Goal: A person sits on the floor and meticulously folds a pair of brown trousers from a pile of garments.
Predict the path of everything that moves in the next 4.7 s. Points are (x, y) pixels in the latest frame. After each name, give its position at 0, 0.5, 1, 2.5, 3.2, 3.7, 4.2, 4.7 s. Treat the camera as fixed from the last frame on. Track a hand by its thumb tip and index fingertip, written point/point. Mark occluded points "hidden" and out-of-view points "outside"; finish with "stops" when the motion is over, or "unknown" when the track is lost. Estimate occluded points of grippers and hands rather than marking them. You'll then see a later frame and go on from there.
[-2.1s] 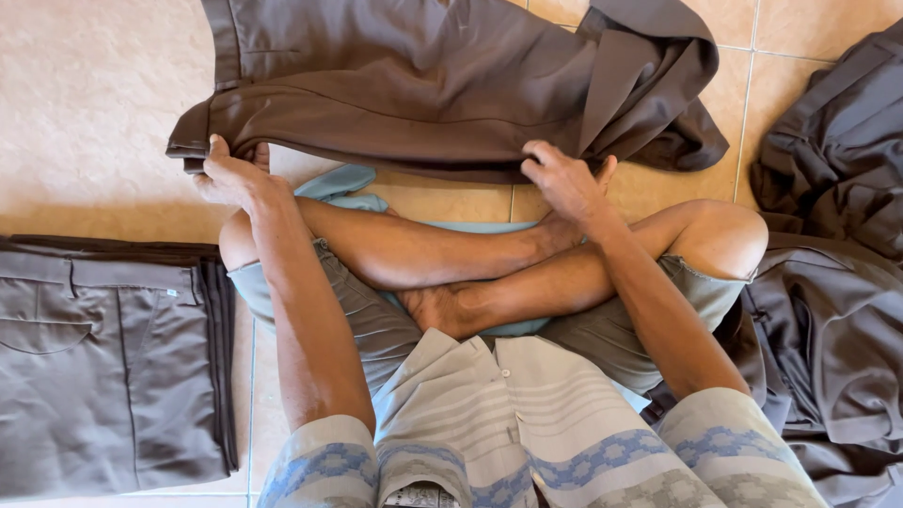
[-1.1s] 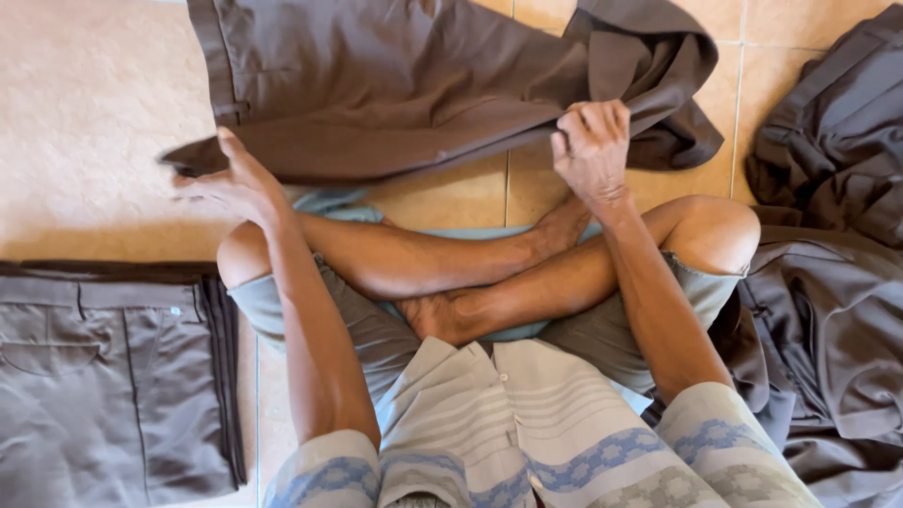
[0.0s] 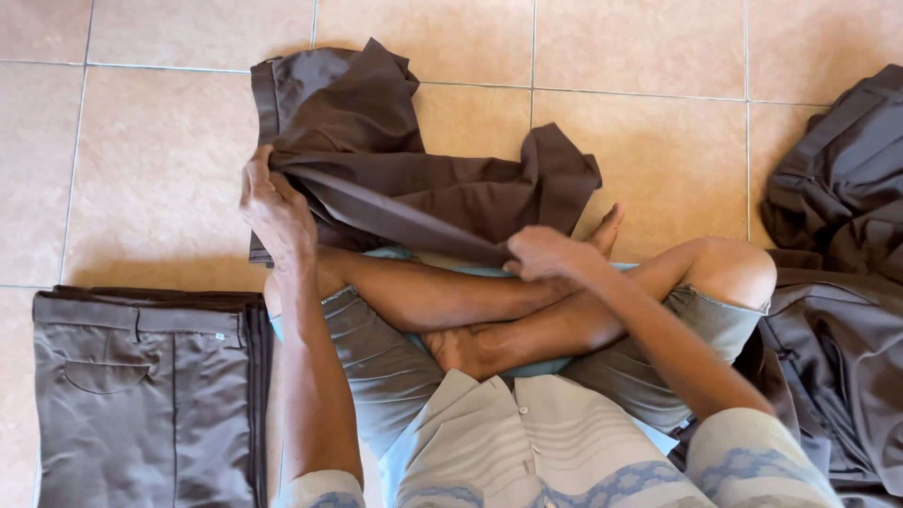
brown trousers: (395, 172) (400, 171) (417, 162) (425, 160) (424, 154) (426, 160) (424, 161) (416, 163)
left hand: (262, 177)/(271, 146) (271, 190)/(270, 164) (267, 197)/(265, 168) (298, 196)/(303, 171) (295, 184)/(296, 174) (297, 184)/(296, 170) (291, 195)/(292, 176) (283, 184)/(288, 168)
right hand: (512, 267)/(529, 259) (552, 196)/(543, 179) (528, 235)/(526, 202) (626, 137)/(630, 148) (598, 139)/(603, 141) (607, 168)/(615, 162) (609, 136)/(617, 131) (564, 173)/(572, 165)

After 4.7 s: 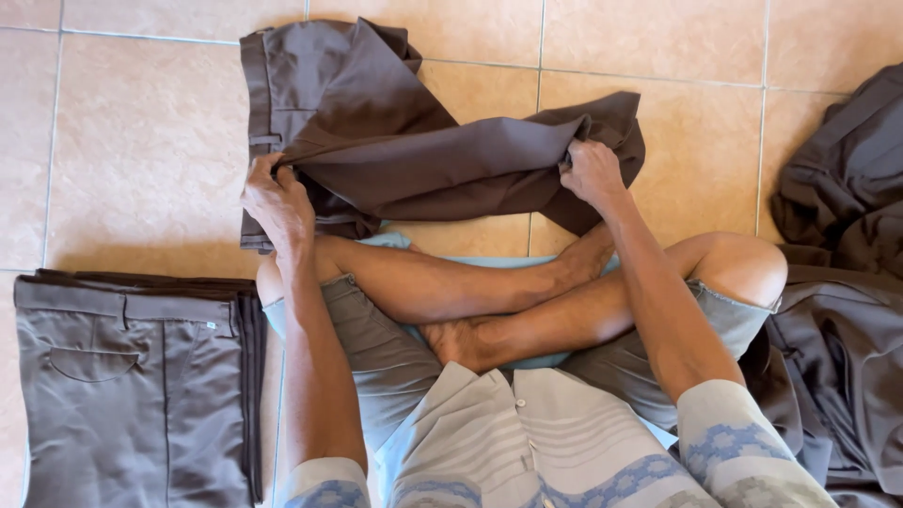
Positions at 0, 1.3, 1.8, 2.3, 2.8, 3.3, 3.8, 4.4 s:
brown trousers: (416, 152) (461, 142) (434, 135) (394, 122) (398, 130) (400, 133) (404, 134) (413, 128)
left hand: (279, 173)/(284, 156) (454, 216)/(439, 207) (412, 209)/(390, 182) (360, 198)/(326, 175) (396, 190)/(349, 164) (435, 191)/(382, 152) (445, 176)/(428, 164) (471, 221)/(478, 212)
right hand: (568, 164)/(576, 157) (621, 131)/(620, 116) (618, 183)/(624, 170) (635, 185)/(640, 189) (578, 176)/(608, 151) (567, 181)/(610, 155) (581, 164)/(624, 136) (495, 139)/(541, 102)

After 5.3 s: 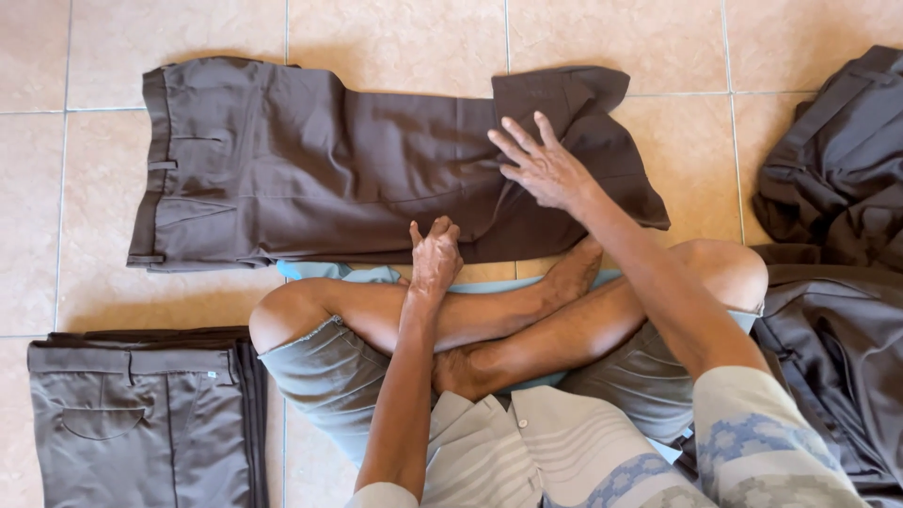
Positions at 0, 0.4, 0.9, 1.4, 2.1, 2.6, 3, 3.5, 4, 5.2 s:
brown trousers: (395, 169) (383, 163) (378, 167) (365, 154) (339, 161) (333, 157) (382, 135) (393, 153) (386, 152) (376, 151)
left hand: (449, 241)/(455, 242) (437, 230)/(441, 227) (451, 248)/(450, 245) (367, 198)/(368, 190) (326, 197)/(326, 189) (339, 199)/(339, 188) (437, 179)/(436, 161) (454, 222)/(433, 185) (419, 215)/(407, 194) (460, 235)/(462, 215)
right hand: (546, 191)/(507, 164) (552, 187)/(555, 172) (538, 214)/(534, 203) (515, 205)/(530, 196) (485, 261)/(500, 226) (509, 220)/(506, 197) (642, 94)/(636, 56) (614, 182)/(617, 180) (643, 155)/(652, 157) (646, 140)/(651, 136)

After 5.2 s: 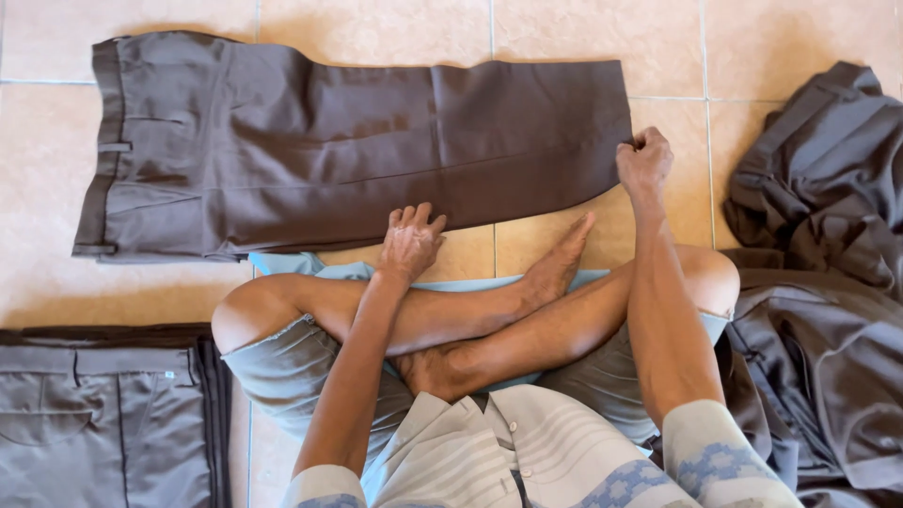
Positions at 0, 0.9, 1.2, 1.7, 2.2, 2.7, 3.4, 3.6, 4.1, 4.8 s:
brown trousers: (353, 152) (377, 149) (392, 152) (383, 154) (351, 154) (359, 152) (370, 152) (370, 152) (374, 150) (332, 157)
left hand: (439, 240)/(441, 220) (443, 241)/(437, 221) (442, 242)/(435, 226) (446, 240)/(445, 212) (446, 238)/(433, 223) (434, 205)/(423, 204) (403, 207)/(395, 206) (405, 206)/(399, 209) (406, 212)/(386, 193) (407, 211)/(401, 192)
right hand: (624, 150)/(629, 146) (630, 162)/(646, 153) (572, 170)/(595, 160) (573, 159)/(567, 145) (580, 162)/(589, 164) (568, 165)/(582, 168) (580, 161)/(587, 157) (577, 157)/(587, 160) (575, 162)/(586, 164) (439, 167)/(442, 150)

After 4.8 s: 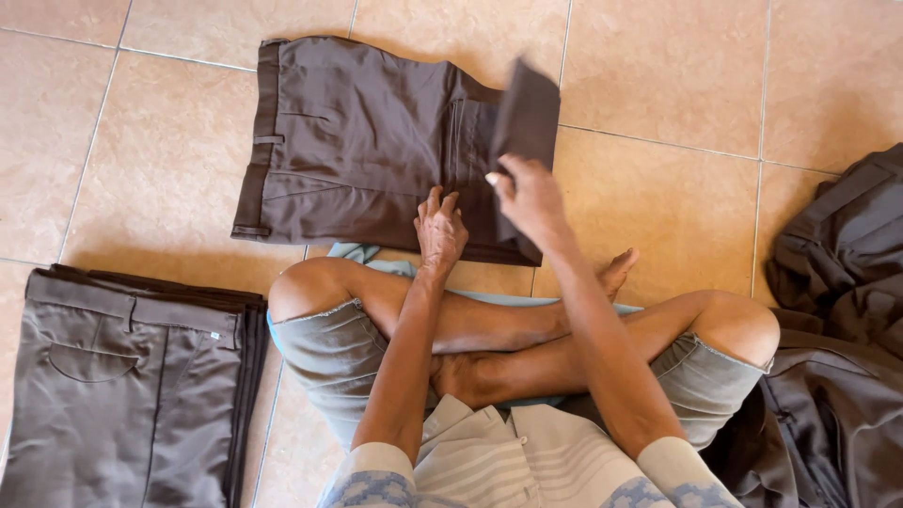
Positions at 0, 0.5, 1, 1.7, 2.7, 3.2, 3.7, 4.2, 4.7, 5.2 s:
brown trousers: (402, 152) (409, 161) (432, 168) (399, 173) (391, 164) (504, 159) (496, 171) stops
left hand: (458, 216)/(456, 197) (477, 220)/(465, 215) (519, 220)/(509, 217) (373, 161)/(365, 153) (312, 206)/(290, 203) (421, 197)/(414, 199) (424, 202)/(406, 172) (452, 208)/(435, 175) stops
right hand: (504, 178)/(509, 163) (539, 216)/(554, 213) (595, 210)/(581, 227) (593, 212)/(562, 233) (481, 212)/(487, 215) (591, 199)/(592, 213) (562, 207)/(596, 194) (544, 158)/(564, 131) (549, 141)/(573, 114) (537, 202)/(559, 167)

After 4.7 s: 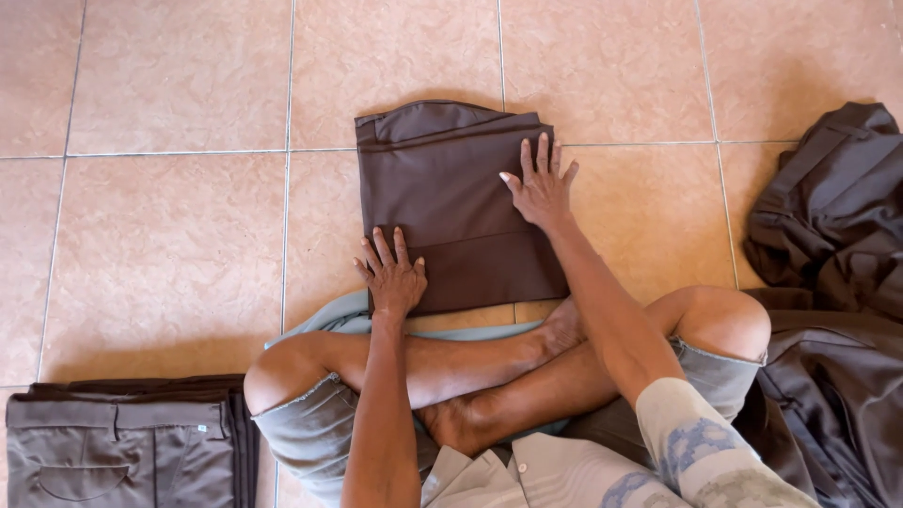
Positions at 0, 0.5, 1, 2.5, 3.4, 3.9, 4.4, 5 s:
brown trousers: (454, 209) (454, 209) (473, 212) (470, 196) (464, 203) (463, 195) (468, 198) (477, 212)
left hand: (419, 261)/(396, 231) (416, 265)/(392, 236) (406, 262)/(369, 258) (449, 279)/(446, 255) (379, 268)/(365, 267) (400, 277)/(388, 278) (433, 303)/(418, 295) (428, 293)/(424, 297)
right hand: (504, 178)/(523, 145) (503, 245)/(519, 203) (510, 248)/(510, 219) (544, 190)/(539, 133) (566, 243)/(572, 244) (571, 227)/(587, 201) (548, 244)/(548, 216) (534, 254)/(564, 225)

